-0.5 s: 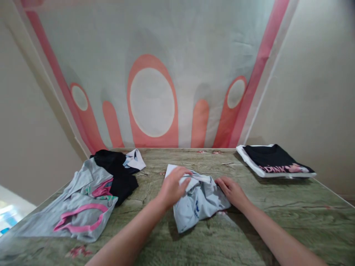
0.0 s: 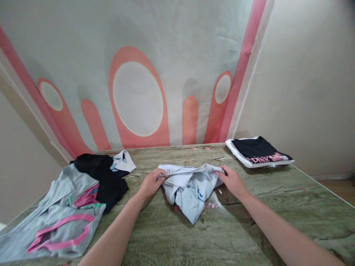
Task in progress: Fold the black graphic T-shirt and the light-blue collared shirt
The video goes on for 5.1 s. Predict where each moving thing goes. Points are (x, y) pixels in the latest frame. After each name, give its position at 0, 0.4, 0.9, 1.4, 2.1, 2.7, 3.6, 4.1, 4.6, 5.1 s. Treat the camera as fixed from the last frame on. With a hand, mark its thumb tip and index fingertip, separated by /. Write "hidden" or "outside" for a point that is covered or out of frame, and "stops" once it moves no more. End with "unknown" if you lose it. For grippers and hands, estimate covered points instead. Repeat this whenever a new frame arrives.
light-blue T-shirt with small chest logo: (191, 190) (203, 218) (210, 201) (199, 204) (198, 207) (200, 206) (189, 193) (192, 189) (183, 201) (192, 202)
left hand: (167, 177)/(167, 177) (163, 180)/(163, 183) (167, 184)/(167, 182) (157, 167)/(156, 170) (160, 187)/(156, 181) (199, 212)/(200, 206) (160, 179)/(162, 176) (171, 227)/(188, 223) (137, 196)/(140, 189) (126, 223)/(132, 219)
right hand: (216, 174)/(216, 174) (231, 191)/(223, 190) (235, 171)/(227, 171) (240, 181)/(232, 178) (232, 199)/(218, 180) (221, 189)/(219, 186) (201, 159)/(197, 160) (237, 191)/(234, 188) (228, 200)/(226, 196) (244, 189)/(234, 178)

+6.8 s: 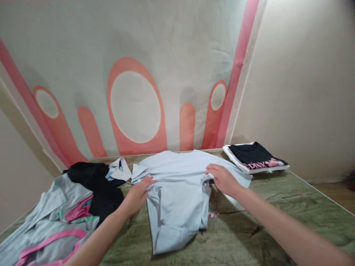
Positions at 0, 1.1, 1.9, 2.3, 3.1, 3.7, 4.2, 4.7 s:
light-blue T-shirt with small chest logo: (179, 192) (184, 203) (192, 213) (184, 215) (194, 199) (194, 209) (193, 213) (189, 217)
left hand: (146, 192)/(157, 182) outside outside (125, 260)/(125, 263) (165, 187)/(159, 175) (177, 180)/(175, 172) (157, 188)/(151, 178) (142, 178)/(141, 172)
right hand: (216, 178)/(205, 177) (225, 223)/(208, 219) outside (226, 240)/(217, 228) (214, 180)/(206, 174) (204, 192)/(204, 180) (217, 186)/(213, 177) (224, 180)/(219, 174)

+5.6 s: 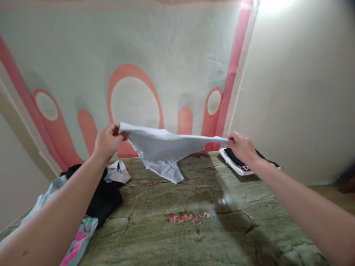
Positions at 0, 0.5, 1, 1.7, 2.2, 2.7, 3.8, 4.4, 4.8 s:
light-blue T-shirt with small chest logo: (169, 149) (187, 193) (184, 220) (184, 220) (184, 211) (182, 210) (188, 207) (184, 209) (185, 209)
left hand: (126, 134)/(124, 131) (114, 239)/(118, 239) unknown
right hand: (230, 141)/(229, 141) (255, 214)/(247, 214) (239, 217)/(231, 209) (199, 193)/(195, 189) (179, 175)/(180, 167) (189, 174)/(184, 174) (195, 164)/(192, 164) (194, 169)/(190, 171) (194, 170)/(190, 171)

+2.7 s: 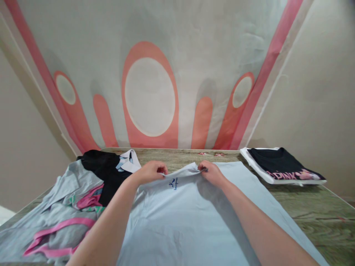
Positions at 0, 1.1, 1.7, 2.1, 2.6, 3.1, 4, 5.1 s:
light-blue T-shirt with small chest logo: (197, 213) (203, 209) (198, 210) (199, 210) (198, 208) (200, 208) (204, 225) (200, 227)
left hand: (165, 180)/(167, 178) (163, 149)/(163, 145) (151, 172)/(155, 162) (177, 164)/(177, 162) (181, 156)/(180, 152) (180, 166)/(178, 158) (167, 228)/(171, 207) (126, 264)/(127, 233)
right hand: (204, 172)/(199, 172) (212, 162)/(209, 161) (211, 167)/(206, 169) (210, 168)/(205, 169) (209, 168)/(205, 168) (208, 167)/(204, 164) (274, 251)/(262, 223) outside/(260, 238)

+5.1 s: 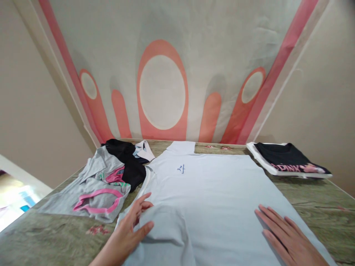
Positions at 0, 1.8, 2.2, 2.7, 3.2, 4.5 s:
left hand: (149, 218)/(147, 199) (153, 231)/(153, 206) (155, 240)/(156, 213) (154, 239)/(148, 209) (150, 247)/(144, 215) (180, 165)/(179, 159)

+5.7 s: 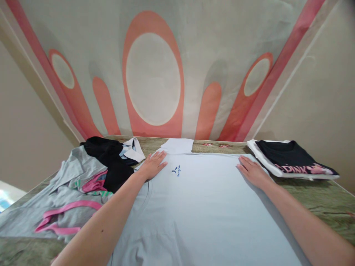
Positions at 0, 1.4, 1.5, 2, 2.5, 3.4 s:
light-blue T-shirt with small chest logo: (202, 205) (200, 198) (200, 198) (201, 198) (204, 199) (206, 210)
left hand: (166, 163)/(167, 154) (164, 162)/(165, 153) (164, 161)/(164, 153) (164, 160)/(165, 153) (172, 166)/(173, 156) (181, 177)/(181, 166)
right hand: (239, 166)/(239, 159) (236, 153)/(234, 152) (237, 153)/(235, 152) (244, 150)/(238, 149) (216, 161)/(216, 153) (211, 185)/(210, 171)

